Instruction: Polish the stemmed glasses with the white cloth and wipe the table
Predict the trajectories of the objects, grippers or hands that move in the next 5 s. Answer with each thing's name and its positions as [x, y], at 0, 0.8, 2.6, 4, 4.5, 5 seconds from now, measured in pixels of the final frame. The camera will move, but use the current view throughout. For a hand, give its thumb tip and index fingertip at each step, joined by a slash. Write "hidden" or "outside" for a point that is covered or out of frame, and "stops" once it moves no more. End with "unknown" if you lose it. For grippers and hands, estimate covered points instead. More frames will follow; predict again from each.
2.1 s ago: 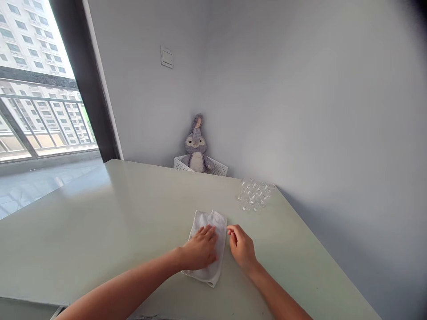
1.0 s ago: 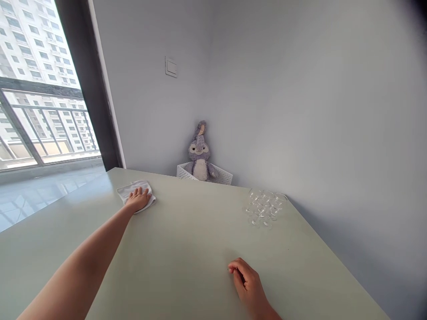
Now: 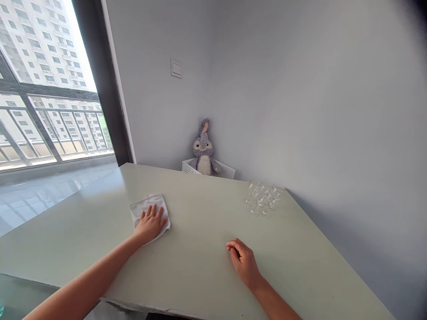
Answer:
white cloth: [150, 216] [230, 235] [231, 259] stops
tall stemmed glass: [252, 194] [252, 194] [140, 185] stops
clear stemmed glass: [255, 201] [255, 201] [255, 201] [213, 191] [177, 191] [136, 192]
left hand: [165, 218]/[161, 209] [224, 225]/[222, 214] [147, 192]/[139, 189] [215, 193]/[215, 192] unknown
right hand: [234, 248]/[227, 250] [226, 228]/[223, 221] [222, 239]/[224, 244] stops

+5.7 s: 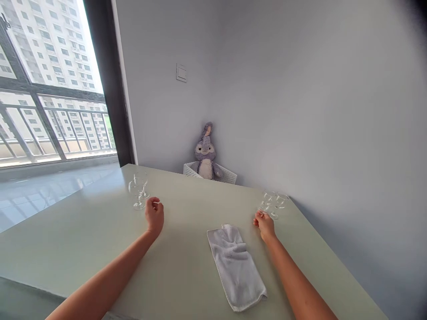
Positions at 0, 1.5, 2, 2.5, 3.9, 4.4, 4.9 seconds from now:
wide martini glass: [264, 211] [139, 204] [120, 203] hidden [125, 201] stops
small stemmed glass: [269, 202] [269, 202] [266, 203] [264, 202] [195, 201] [154, 191] [151, 193]
small stemmed glass: [280, 205] [280, 205] [280, 205] [280, 205] [279, 205] [267, 204] [243, 208]
left hand: [160, 205]/[158, 201] [145, 205]/[144, 203] [127, 209]/[125, 206] unknown
right hand: [254, 213]/[257, 211] [244, 225]/[243, 220] [259, 214]/[264, 210] [254, 209]/[258, 204] [270, 211]/[278, 208] [259, 209]/[264, 210] [238, 212]/[239, 212]

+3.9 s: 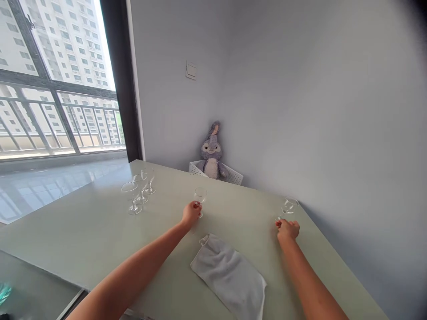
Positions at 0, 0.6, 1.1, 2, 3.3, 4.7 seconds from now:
white cloth: [230, 275] [230, 275] [230, 275] [230, 275] [218, 262] [263, 231]
small stemmed glass: [199, 200] [160, 188] stops
small stemmed glass: [288, 210] [275, 207] [249, 210] [163, 201] [150, 195] [150, 195]
left hand: [202, 207]/[201, 206] [164, 192]/[164, 190] [163, 197]/[160, 192] [169, 203]/[169, 202] [170, 214]/[167, 207] [180, 219]/[183, 214]
right hand: [277, 215]/[286, 213] [266, 212]/[270, 214] [243, 214]/[245, 214] [231, 251]/[226, 250] [213, 267]/[203, 251] [253, 226]/[257, 217]

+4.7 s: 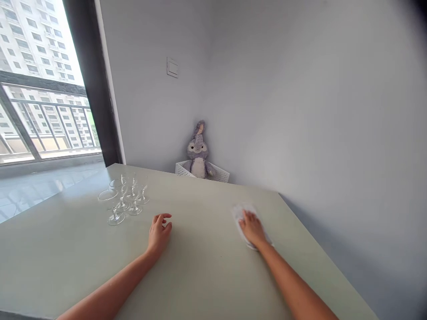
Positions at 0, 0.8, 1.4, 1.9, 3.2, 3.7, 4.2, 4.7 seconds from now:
white cloth: [250, 225] [280, 287] [208, 274] [212, 280] [219, 286] [216, 283] [190, 261] [195, 246]
left hand: [168, 224]/[171, 219] [150, 216]/[151, 212] [193, 237]/[191, 236] [201, 234]/[199, 236] [202, 258]/[204, 259] [202, 248]/[198, 255] [195, 221]/[186, 231] [179, 210]/[172, 220]
right hand: [241, 222]/[244, 212] [262, 281]/[260, 259] [200, 287]/[193, 258] [240, 258]/[234, 251] [221, 242]/[213, 249] [224, 245]/[228, 248] [215, 243]/[206, 229] [219, 243]/[217, 240]

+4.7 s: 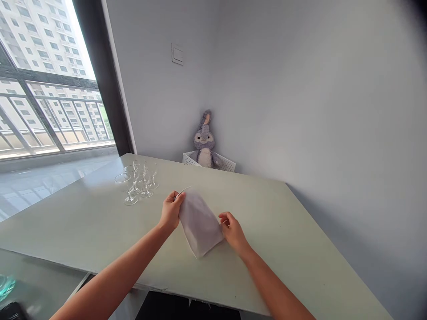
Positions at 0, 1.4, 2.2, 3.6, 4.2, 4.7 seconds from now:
white cloth: [199, 224] [219, 248] hidden [224, 229] [217, 226] [218, 221]
small stemmed glass: [145, 186] [142, 187] [204, 199] [210, 215] [208, 214] [213, 211]
left hand: [185, 192]/[179, 200] [154, 186]/[142, 183] [205, 203]/[203, 192] [213, 213]/[212, 218] [210, 214]/[203, 222] [210, 216]/[208, 214]

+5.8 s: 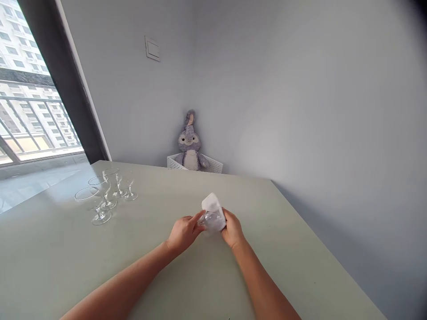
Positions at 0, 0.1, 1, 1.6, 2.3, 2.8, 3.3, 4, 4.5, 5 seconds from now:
white cloth: [213, 213] [212, 214] [196, 233] [193, 215] [183, 250] [188, 260] [188, 260] [188, 260] [190, 244] [196, 241]
small stemmed glass: [129, 189] [129, 189] [129, 189] [129, 189] [129, 189] [129, 189] [129, 189] [129, 189] [129, 189] [142, 192]
small stemmed glass: [207, 219] [206, 214] [193, 214] [182, 203] [180, 207] [206, 216] [255, 190] [257, 192] stops
left hand: [204, 227]/[205, 213] [202, 222]/[202, 208] [199, 217]/[199, 207] [189, 207]/[191, 208] [191, 211]/[184, 201] [203, 230]/[203, 213] [202, 233]/[206, 225] [177, 206]/[177, 202] [140, 194]/[123, 193] [150, 190]/[144, 188]
right hand: [222, 206]/[214, 211] [222, 206]/[212, 207] [204, 215]/[200, 220] [197, 229]/[192, 217] [197, 228]/[192, 231] [207, 220]/[203, 220] [250, 197]/[249, 201] [227, 211]/[227, 217] [204, 223]/[205, 222] [211, 217]/[209, 215]

